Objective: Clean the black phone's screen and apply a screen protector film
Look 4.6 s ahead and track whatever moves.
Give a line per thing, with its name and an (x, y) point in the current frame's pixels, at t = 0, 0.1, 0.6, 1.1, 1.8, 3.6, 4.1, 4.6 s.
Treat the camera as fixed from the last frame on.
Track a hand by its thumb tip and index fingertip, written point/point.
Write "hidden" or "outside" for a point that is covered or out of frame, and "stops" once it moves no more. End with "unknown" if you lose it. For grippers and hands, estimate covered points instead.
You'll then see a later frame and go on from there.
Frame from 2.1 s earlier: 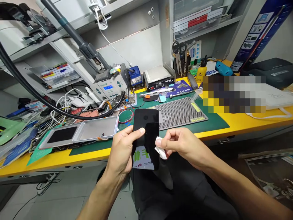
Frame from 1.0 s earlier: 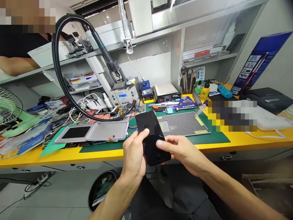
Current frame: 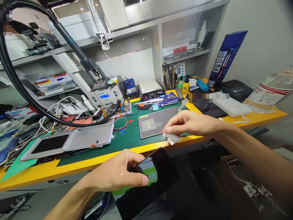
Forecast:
black smartphone: (147, 182) (147, 182) (151, 176) (151, 171) (148, 166) hidden (158, 180) (156, 181)
small white cleaning wipe: (172, 139) (174, 139) (164, 149) (165, 146) (177, 157) (185, 179) (190, 166) (181, 169)
left hand: (150, 183)/(141, 183) (150, 183)/(140, 180) (151, 175)/(146, 174) (151, 169)/(145, 171) (152, 165)/(150, 164) unknown
right hand: (164, 134)/(164, 140) (169, 133)/(166, 134) (157, 147)/(160, 149) (159, 139)/(162, 146) (170, 150)/(174, 159) (178, 174)/(177, 183) (185, 160)/(186, 163) (175, 169)/(180, 166)

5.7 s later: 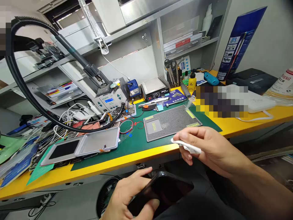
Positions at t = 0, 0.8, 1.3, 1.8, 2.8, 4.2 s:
black smartphone: (160, 194) (157, 193) (162, 182) (161, 172) (172, 127) (158, 131)
small white cleaning wipe: (188, 147) (181, 175) (180, 172) (175, 169) (184, 111) (169, 123)
left hand: (148, 202)/(156, 188) (149, 199)/(164, 191) (143, 200)/(151, 203) (139, 195)/(148, 193) (159, 132)/(162, 136) (146, 137)/(150, 131)
right hand: (179, 135)/(174, 143) (187, 185)/(179, 182) (185, 177)/(178, 177) (171, 166)/(174, 172) (187, 113)/(185, 112) (178, 122)/(168, 123)

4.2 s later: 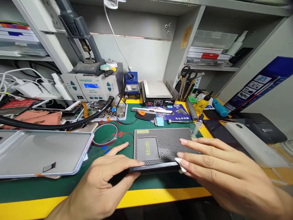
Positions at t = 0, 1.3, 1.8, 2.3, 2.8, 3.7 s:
black smartphone: (157, 167) (160, 168) (157, 166) (133, 168) (157, 169) (124, 177)
small white cleaning wipe: (181, 164) (203, 161) (191, 156) (138, 163) (193, 157) (130, 171)
left hand: (134, 173)/(145, 166) (135, 174)/(143, 167) (136, 172)/(143, 168) (130, 169)/(137, 176) (133, 174)/(142, 170) (132, 172)/(136, 181)
right hand: (197, 170)/(183, 168) (207, 167)/(202, 159) (200, 169)/(188, 163) (151, 191)/(138, 172) (202, 166)/(192, 159) (151, 188)/(134, 176)

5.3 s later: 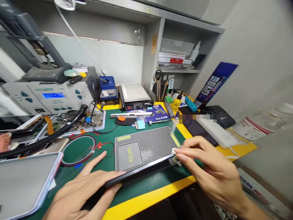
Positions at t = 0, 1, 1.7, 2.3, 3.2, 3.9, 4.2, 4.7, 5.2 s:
black smartphone: (141, 171) (136, 171) (168, 162) (191, 176) (175, 173) (166, 169) (165, 166) (147, 166) (173, 153)
small white cleaning wipe: (175, 154) (164, 147) (202, 134) (232, 149) (218, 162) (192, 167) (210, 118) (193, 144) (180, 147)
left hand: (113, 186)/(119, 176) (112, 183)/(119, 184) (165, 156)/(170, 155) (191, 174)/(206, 174) (190, 173)/(205, 169) (185, 174)/(184, 183) (173, 145)/(168, 141) (168, 146)/(162, 158) (170, 152)/(163, 157)
right hand: (183, 158)/(176, 155) (152, 130)/(155, 133) (211, 142)/(192, 125) (234, 157)/(234, 149) (224, 182)/(245, 185) unknown

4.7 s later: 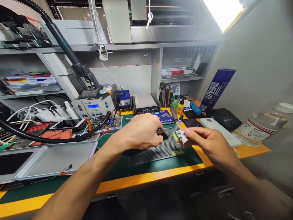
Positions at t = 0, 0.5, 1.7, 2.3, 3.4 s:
black smartphone: (146, 145) (168, 144) (152, 149) (145, 149) (153, 147)
small white cleaning wipe: (182, 136) (175, 140) (174, 144) (155, 142) (161, 119)
left hand: (161, 135)/(156, 142) (166, 143)/(161, 146) (136, 150)/(138, 147) (137, 147)/(141, 146) (133, 149)/(137, 137)
right hand: (183, 130)/(180, 134) (176, 134)/(171, 135) (184, 150)/(175, 145) (168, 154)/(154, 147) (161, 112)/(160, 110)

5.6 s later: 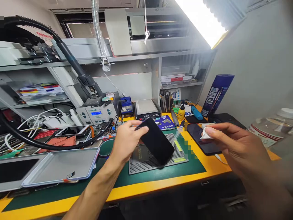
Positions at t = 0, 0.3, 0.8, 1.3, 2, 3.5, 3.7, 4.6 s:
black smartphone: (155, 142) (147, 151) (148, 161) stops
small white cleaning wipe: (206, 134) (188, 144) (178, 153) (158, 196) outside outside (64, 211) outside
left hand: (150, 131)/(145, 125) (136, 145)/(133, 144) (120, 145)/(121, 154) (49, 163)/(99, 148) outside/(18, 192) outside outside unknown
right hand: (205, 132)/(206, 131) (187, 140)/(184, 140) (175, 151)/(174, 148) (142, 202)/(142, 195) outside outside (63, 204)/(67, 207) outside

